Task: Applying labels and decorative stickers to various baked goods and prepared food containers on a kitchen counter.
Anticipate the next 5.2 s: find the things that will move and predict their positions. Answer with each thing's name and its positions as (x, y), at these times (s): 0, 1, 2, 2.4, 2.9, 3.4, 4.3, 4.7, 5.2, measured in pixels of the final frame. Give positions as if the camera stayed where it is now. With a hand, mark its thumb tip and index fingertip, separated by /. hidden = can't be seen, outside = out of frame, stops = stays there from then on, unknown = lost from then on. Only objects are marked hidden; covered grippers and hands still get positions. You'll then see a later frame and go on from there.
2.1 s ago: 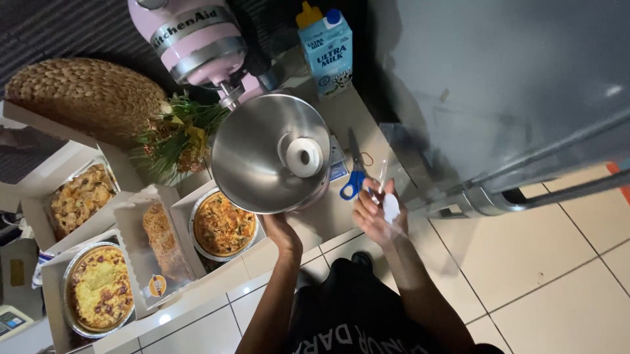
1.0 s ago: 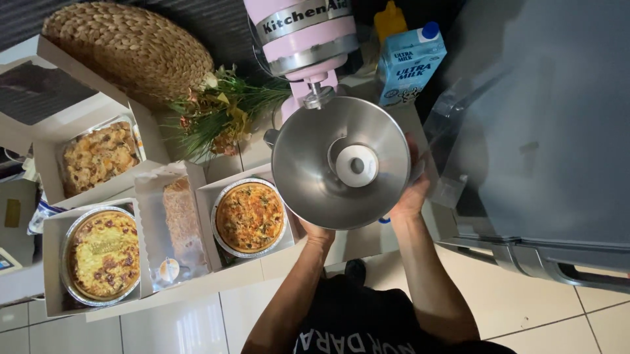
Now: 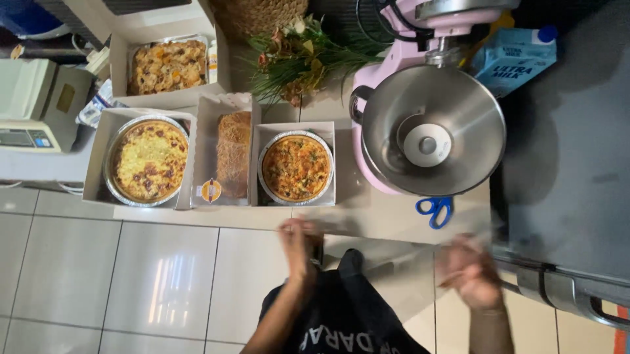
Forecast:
small clear plastic lid with orange sticker: (404, 261) (292, 185) (288, 166) (291, 168) (291, 163) (288, 160) (292, 163) stops
left hand: (296, 222)/(295, 221) (228, 206)/(245, 198) (253, 200)/(253, 190) (257, 189)/(249, 187) (248, 167)/(252, 153) (253, 187)/(250, 178) (257, 190)/(252, 183) (256, 193)/(253, 194) (254, 194)/(254, 194)
right hand: (473, 270)/(465, 242) (339, 190)/(336, 181) (323, 179)/(337, 168) (332, 170)/(336, 168) (332, 165)/(348, 155) (325, 161)/(344, 149) (329, 194)/(336, 193) stops

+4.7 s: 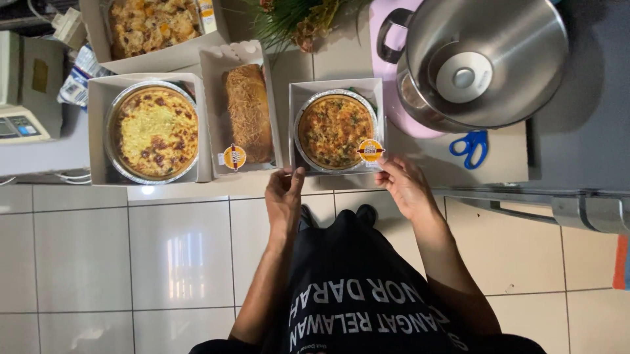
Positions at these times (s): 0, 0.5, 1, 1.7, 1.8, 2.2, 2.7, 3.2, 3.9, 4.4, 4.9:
small clear plastic lid with orange sticker: (338, 131) (340, 131) (339, 134) (330, 133) (330, 131) (337, 133) (334, 131) (322, 97) stops
white box with small vegetable quiche: (336, 131) (339, 130) (336, 132) (330, 131) (330, 131) (336, 133) (325, 105) stops
left hand: (301, 171)/(294, 172) (296, 172)/(294, 172) (298, 176)/(299, 181) (318, 161)/(296, 132) (319, 142)/(293, 115) (308, 146)/(300, 121) (277, 232)/(274, 216) (172, 251)/(190, 262) (40, 236)/(49, 229) (12, 113)/(36, 122) outside/(0, 141)
right hand: (384, 161)/(382, 160) (384, 163)/(385, 157) (386, 160)/(387, 154) (364, 155)/(376, 126) (352, 153)/(367, 118) (363, 170)/(382, 135) (354, 178)/(357, 151) (258, 180)/(261, 157) outside (8, 4)/outside outside

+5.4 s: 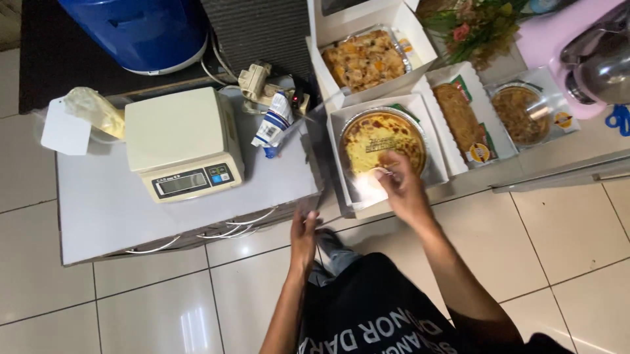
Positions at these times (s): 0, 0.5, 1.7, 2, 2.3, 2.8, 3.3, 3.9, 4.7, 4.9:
large clear plastic lid with orange sticker: (354, 162) (379, 147) (394, 155) (394, 152) (396, 150) (395, 150) (395, 146) (388, 147) (388, 147) (400, 145)
left hand: (310, 214)/(303, 202) (328, 191)/(314, 178) (334, 186)/(320, 175) (332, 187)/(319, 175) (330, 185)/(317, 172) (333, 186)/(324, 174) (340, 192)/(332, 179) (319, 127)/(316, 133) (320, 117)/(315, 111) (346, 111)/(351, 91)
right hand: (376, 176)/(387, 154) (404, 161)/(411, 147) (420, 169)/(427, 156) (421, 170)/(430, 155) (418, 170)/(429, 151) (428, 172)/(436, 159) (432, 171)/(441, 160) stops

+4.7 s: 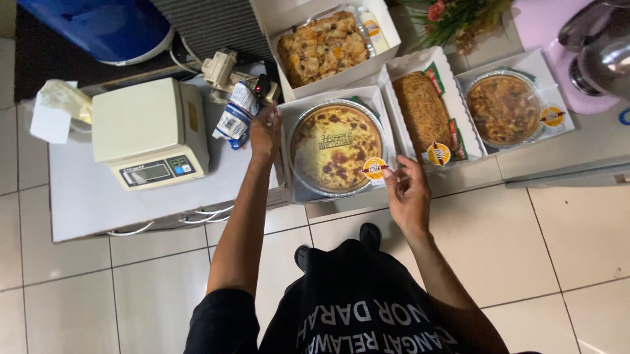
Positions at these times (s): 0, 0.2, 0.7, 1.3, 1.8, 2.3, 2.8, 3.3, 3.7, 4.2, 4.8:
left hand: (280, 113)/(276, 107) (297, 108)/(299, 86) (361, 78)/(369, 72) (377, 65)/(371, 77) (379, 73)/(373, 77) (378, 73)/(373, 77) (374, 76)/(367, 72) (377, 72)/(374, 67) (375, 74)/(370, 76) (377, 81)/(370, 89) (401, 125)/(396, 119)
right hand: (385, 171)/(400, 158) (387, 170)/(401, 159) (388, 174)/(400, 161) (387, 173)/(399, 160) (386, 181)/(398, 166) (391, 111)/(389, 98) (377, 111)/(372, 84) (367, 97)/(376, 84) (366, 101)/(375, 86) (392, 188)/(409, 175) (373, 183)/(386, 178)

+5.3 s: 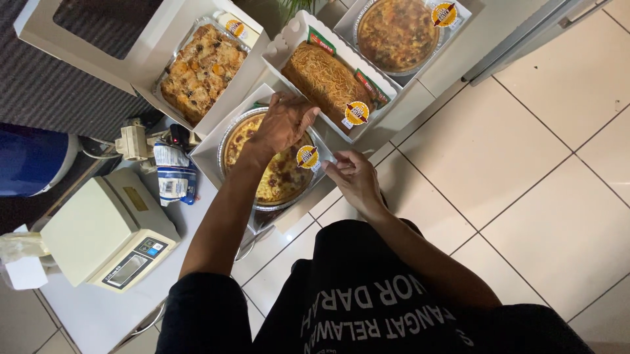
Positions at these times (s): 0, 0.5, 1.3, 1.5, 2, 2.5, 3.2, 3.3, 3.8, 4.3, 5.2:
large clear plastic lid with orange sticker: (268, 157) (267, 155) (267, 154) (266, 154) (266, 157) (263, 152) (262, 167) (261, 168) (263, 163) (262, 164) (268, 166)
white box with Happy Birthday cheese pie: (268, 158) (268, 158) (268, 158) (268, 158) (268, 158) (268, 158) (259, 171) (257, 172) (260, 168) (260, 168) (267, 167)
left hand: (317, 111)/(313, 114) (318, 110)/(314, 107) (320, 109)/(314, 108) (319, 110)/(313, 108) (316, 112)/(311, 108) (319, 113)/(314, 109) (222, 199)/(207, 187) (222, 200)/(207, 189) (223, 198)/(208, 186) (224, 193)/(213, 183) (197, 181)/(190, 159)
right hand: (325, 164)/(333, 157) (326, 158)/(332, 153) (333, 156)/(339, 153) (330, 172)/(335, 154) (349, 163)/(344, 156) (329, 153)/(334, 156) (294, 137)/(290, 110) (294, 135)/(292, 115) (301, 122)/(293, 113) (304, 136)/(319, 143) (266, 129)/(261, 100)

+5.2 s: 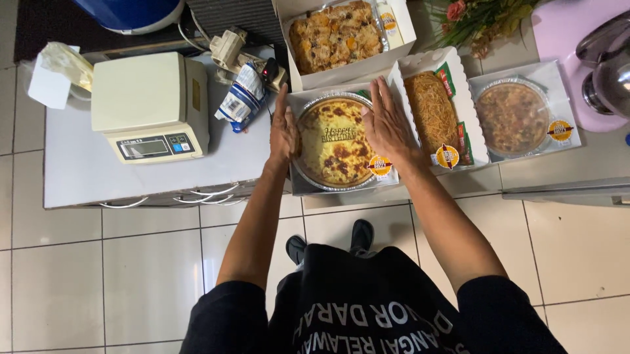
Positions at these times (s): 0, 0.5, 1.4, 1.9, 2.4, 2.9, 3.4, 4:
left hand: (273, 108)/(278, 85) (298, 182)/(290, 161) (342, 189)/(338, 180) (324, 187)/(323, 186) (373, 182)/(386, 155) (395, 156)/(403, 127) (395, 145)/(401, 115) (392, 100)/(391, 68)
right hand: (366, 109)/(378, 81) (400, 177)/(407, 154) (354, 187)/(354, 175) (373, 184)/(376, 178) (385, 186)/(387, 181) stops

